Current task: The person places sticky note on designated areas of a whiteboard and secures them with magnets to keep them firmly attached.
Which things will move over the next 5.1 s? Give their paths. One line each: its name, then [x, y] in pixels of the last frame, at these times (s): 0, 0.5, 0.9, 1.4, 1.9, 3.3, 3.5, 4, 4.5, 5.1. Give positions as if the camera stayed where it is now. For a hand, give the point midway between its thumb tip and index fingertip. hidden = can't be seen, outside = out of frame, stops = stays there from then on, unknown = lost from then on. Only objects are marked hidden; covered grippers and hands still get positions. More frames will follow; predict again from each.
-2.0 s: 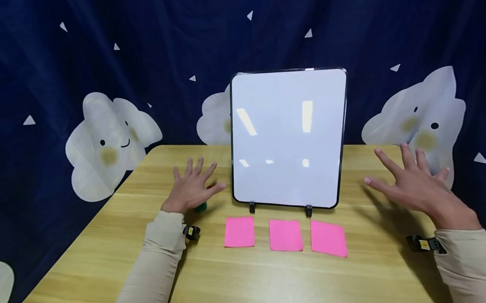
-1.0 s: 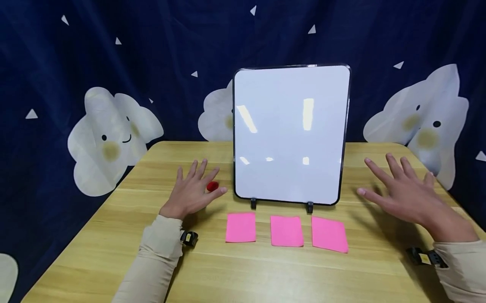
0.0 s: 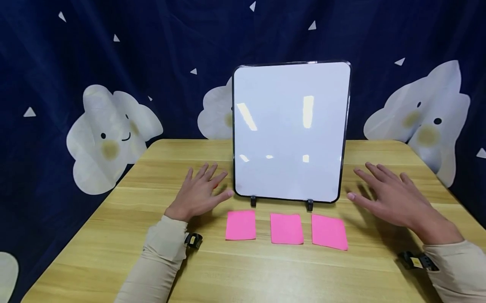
right hand: [353, 183] [351, 187] [348, 192] [340, 200] [335, 208] [338, 224] [338, 226] [339, 226] [340, 225] [339, 221]

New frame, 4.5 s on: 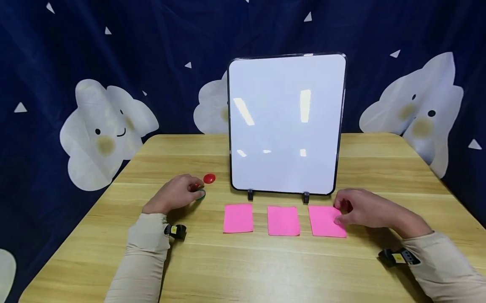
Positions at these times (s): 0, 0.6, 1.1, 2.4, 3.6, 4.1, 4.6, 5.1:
pink sticky note: [327, 221] [326, 218] [330, 218] [328, 216] [327, 214] [328, 213] [329, 211] [328, 207]
green round magnet: [200, 194] [199, 194] [199, 194] [198, 193] [201, 187] [202, 187] [204, 186] [207, 184]
right hand: [335, 218] [335, 214] [337, 209] [335, 206] [334, 203] [334, 202] [336, 199] [337, 196]

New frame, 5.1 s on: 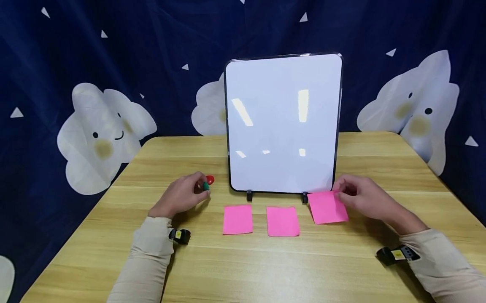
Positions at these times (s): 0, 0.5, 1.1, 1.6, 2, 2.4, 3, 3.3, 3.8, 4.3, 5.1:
pink sticky note: [327, 207] [320, 200] [319, 184] [320, 173] [318, 163] [317, 153] [319, 145] [320, 142] [321, 136] [320, 135] [321, 130]
green round magnet: [206, 186] [207, 185] [208, 185] [207, 182] [206, 179] [208, 177] [216, 177] [222, 175] [230, 172] [238, 170] [253, 162]
left hand: [207, 190] [208, 189] [208, 189] [207, 187] [206, 182] [209, 179] [216, 178] [221, 178] [229, 176] [236, 174] [253, 165]
right hand: [336, 195] [329, 187] [329, 173] [331, 161] [330, 151] [330, 139] [334, 131] [336, 128] [336, 126] stops

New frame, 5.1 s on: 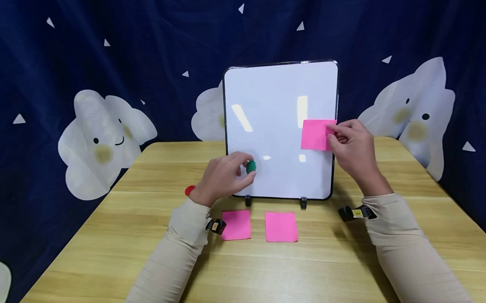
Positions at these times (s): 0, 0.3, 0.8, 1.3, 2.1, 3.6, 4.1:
green round magnet: [251, 167] [254, 163] [262, 158] [270, 149] [287, 131] [314, 121] [317, 119]
left hand: [250, 170] [254, 166] [264, 160] [271, 150] [289, 131] [314, 122] [317, 121]

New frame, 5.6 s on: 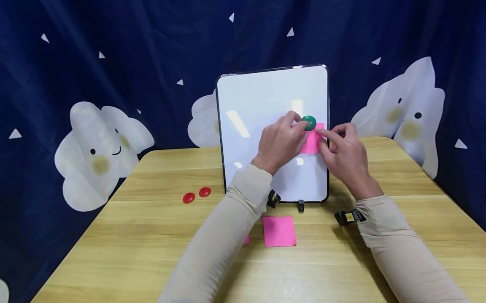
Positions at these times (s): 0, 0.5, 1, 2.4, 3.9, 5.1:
left hand: [306, 129] [299, 141] [293, 152] [263, 186] [228, 184] [201, 182]
right hand: [320, 136] [320, 135] [309, 142] [282, 176] [273, 209] [278, 219]

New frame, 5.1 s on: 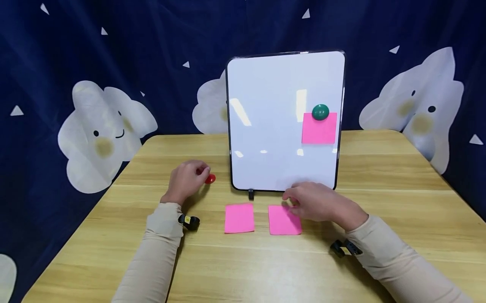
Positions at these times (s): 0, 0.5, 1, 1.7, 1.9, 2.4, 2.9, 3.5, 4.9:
red round magnet: [210, 178] [210, 178] [210, 178] [210, 177] [210, 177] [210, 177] [210, 176] [210, 174] [209, 168]
left hand: [207, 170] [208, 176] [210, 179] [211, 179] [211, 179] [211, 179] [211, 177] [211, 174] [211, 168]

